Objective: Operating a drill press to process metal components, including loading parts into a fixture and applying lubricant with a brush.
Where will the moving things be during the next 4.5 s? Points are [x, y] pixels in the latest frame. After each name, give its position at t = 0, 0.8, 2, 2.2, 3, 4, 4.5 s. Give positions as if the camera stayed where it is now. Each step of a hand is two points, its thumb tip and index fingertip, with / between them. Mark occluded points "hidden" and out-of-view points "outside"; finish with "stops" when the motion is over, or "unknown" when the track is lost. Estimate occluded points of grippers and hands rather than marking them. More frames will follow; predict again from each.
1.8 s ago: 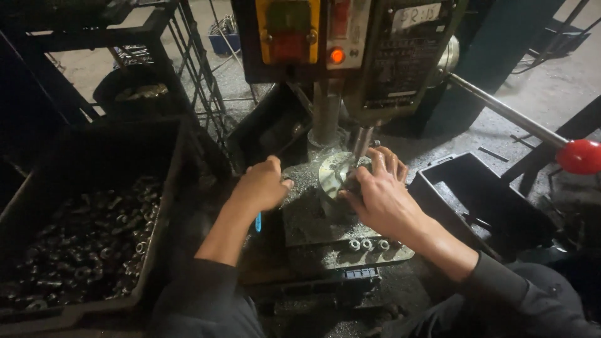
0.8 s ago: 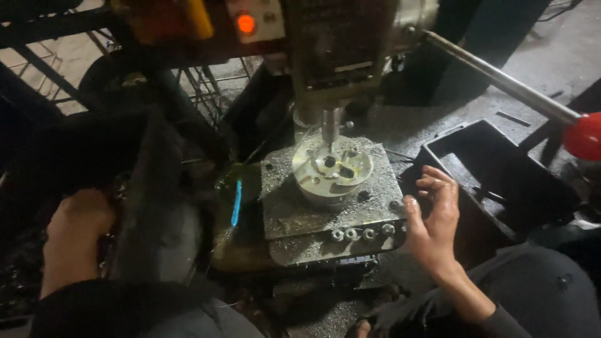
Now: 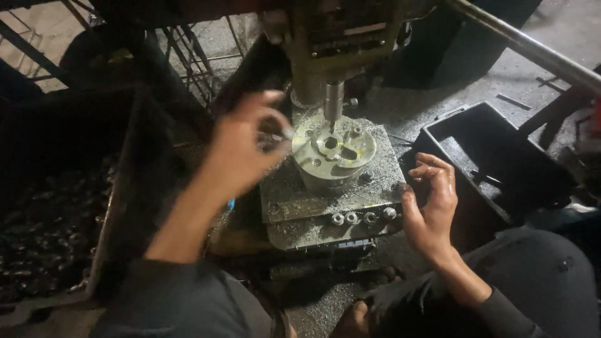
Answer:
blue and green toothbrush: [232, 203] [232, 203] [232, 203] [232, 203] [233, 174] [221, 155] [221, 156]
small metal sleeve part: [287, 134] [330, 141] [332, 144] [332, 142] [328, 140] stops
left hand: [282, 151]/[277, 96] [323, 147]/[327, 99] [324, 141]/[328, 102] [323, 141]/[323, 123] [244, 190]/[215, 171] [220, 197]/[209, 166] [225, 213]/[206, 173]
right hand: [408, 187]/[413, 177] [394, 191]/[400, 184] [377, 205]/[377, 197] [372, 213]/[370, 199] [376, 205]/[373, 211] [381, 199]/[395, 169] [374, 205]/[379, 182]

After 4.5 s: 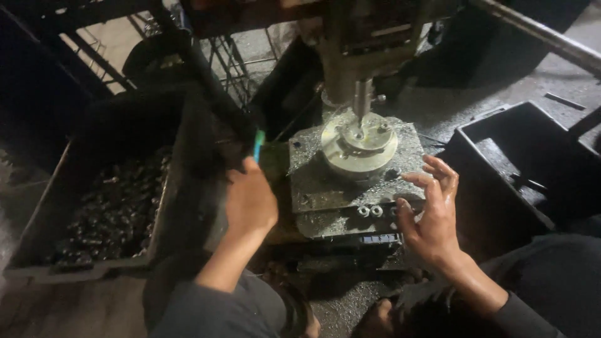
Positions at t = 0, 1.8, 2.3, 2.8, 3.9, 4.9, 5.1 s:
blue and green toothbrush: [257, 151] [334, 152] [336, 155] [330, 151] [264, 169] [253, 187] [253, 187]
drill press feed handle with red knob: [540, 33] hidden hidden [550, 34] [528, 33] stops
left hand: [259, 203]/[243, 167] [325, 185]/[331, 153] [328, 192]/[335, 162] [315, 197]/[327, 155] [267, 197]/[252, 168] [270, 149]/[263, 141] [267, 147]/[259, 141]

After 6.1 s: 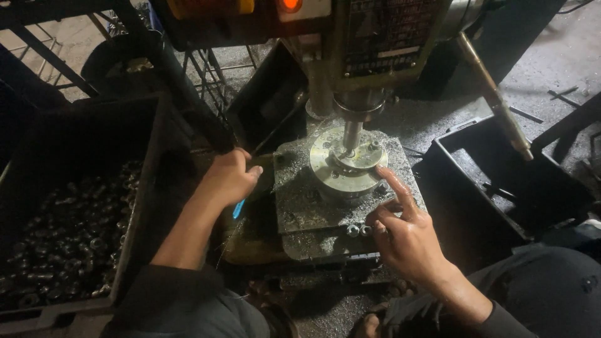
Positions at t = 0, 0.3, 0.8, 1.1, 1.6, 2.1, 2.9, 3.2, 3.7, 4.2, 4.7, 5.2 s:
slotted metal fixture locking plate: [360, 156] [360, 156] [360, 156] [360, 156] [360, 156] [360, 156] [358, 156] [355, 157] [357, 156] [357, 156] [362, 162] [370, 166]
left hand: [260, 168]/[248, 158] [261, 170]/[250, 161] [262, 172]/[250, 160] [262, 173]/[251, 162] [262, 174]/[251, 164] [263, 172]/[252, 160] [262, 172]/[252, 161] [262, 171]/[253, 159] [265, 162]/[272, 150] [296, 169]/[327, 149] [306, 174]/[337, 171] [352, 166]/[339, 156]
right hand: [377, 221]/[377, 230] [377, 222]/[379, 231] [378, 221]/[374, 229] [377, 222]/[374, 227] [379, 221]/[372, 227] [355, 212]/[363, 169] [364, 182]/[369, 137] [363, 188]/[361, 152] [387, 189]/[392, 179] [375, 232]/[376, 211] [380, 234]/[392, 201] [381, 240]/[397, 212]

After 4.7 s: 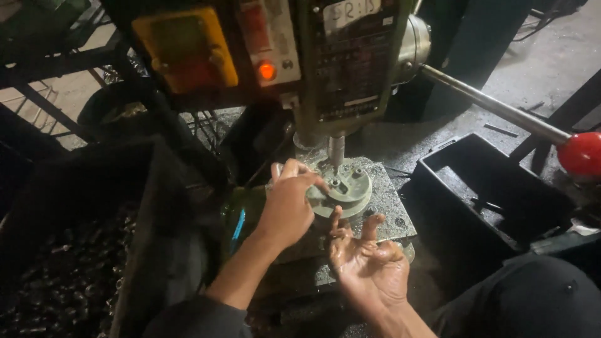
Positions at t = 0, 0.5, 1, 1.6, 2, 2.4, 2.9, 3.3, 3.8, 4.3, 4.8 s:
small metal sleeve part: [335, 183] [336, 184] [332, 185] [505, 303] hidden hidden hidden hidden hidden hidden hidden
left hand: [299, 200]/[327, 195] [341, 190]/[328, 181] [331, 193]/[318, 184] [498, 308]/[490, 286] outside [274, 212]/[295, 200] [227, 187]/[230, 165] [135, 225]/[131, 221] [124, 245]/[128, 240] [119, 241]/[116, 234] [201, 171]/[170, 141]
right hand: [372, 252]/[381, 219] [374, 258]/[386, 230] [381, 258]/[390, 233] [440, 303]/[414, 278] [446, 333]/[452, 311] [383, 274]/[373, 232] [363, 177]/[377, 141] [406, 189]/[404, 191] [410, 200]/[414, 186] [404, 205]/[405, 192] [406, 206]/[403, 192]

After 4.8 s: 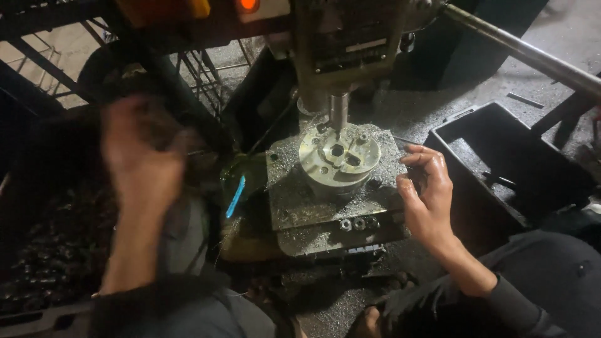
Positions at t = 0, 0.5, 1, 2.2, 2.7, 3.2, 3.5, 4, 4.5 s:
small metal sleeve part: hidden [328, 137] [341, 146] [337, 150] stops
left hand: [186, 135]/[152, 102] [320, 154]/[312, 98] [326, 149]/[324, 113] [321, 160]/[323, 142] [336, 150]/[329, 122] [332, 155]/[328, 131] [318, 142]/[322, 128] [309, 146]/[321, 120] [270, 139]/[288, 129]
right hand: [403, 178]/[401, 163] [379, 201]/[373, 170] [405, 180]/[410, 173] [388, 186]/[389, 186] [388, 186]/[388, 187] [380, 193]/[380, 192] [380, 196]/[378, 191] [379, 198]/[379, 185] [375, 205]/[365, 189]

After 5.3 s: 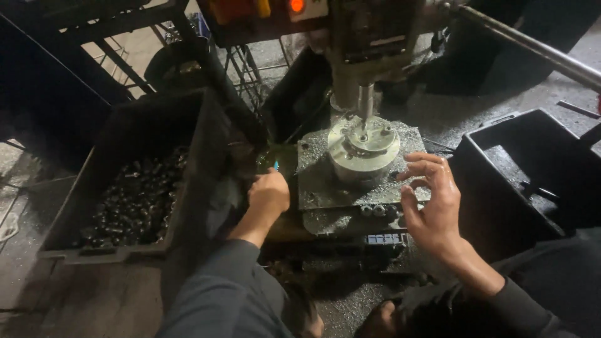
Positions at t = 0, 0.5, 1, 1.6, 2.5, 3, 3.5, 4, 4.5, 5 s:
blue and green toothbrush: [276, 167] [268, 162] [270, 165] [270, 166] [350, 153] [345, 158] [269, 162] [276, 164] [276, 160] [274, 179]
drill press feed handle with red knob: [531, 45] [531, 45] [531, 45] [531, 45] [555, 2] outside [520, 37] [520, 63] [491, 77] [491, 77]
left hand: [280, 203]/[267, 170] [270, 201]/[259, 173] [267, 195]/[260, 171] [272, 198]/[263, 174] [342, 181]/[347, 154] [327, 177]/[343, 151] [283, 206]/[251, 159] [273, 198]/[258, 159] [281, 167]/[249, 143] [257, 134]/[253, 121]
right hand: [409, 185]/[411, 168] [407, 188]/[409, 169] [403, 186]/[399, 177] [402, 186]/[400, 181] unknown

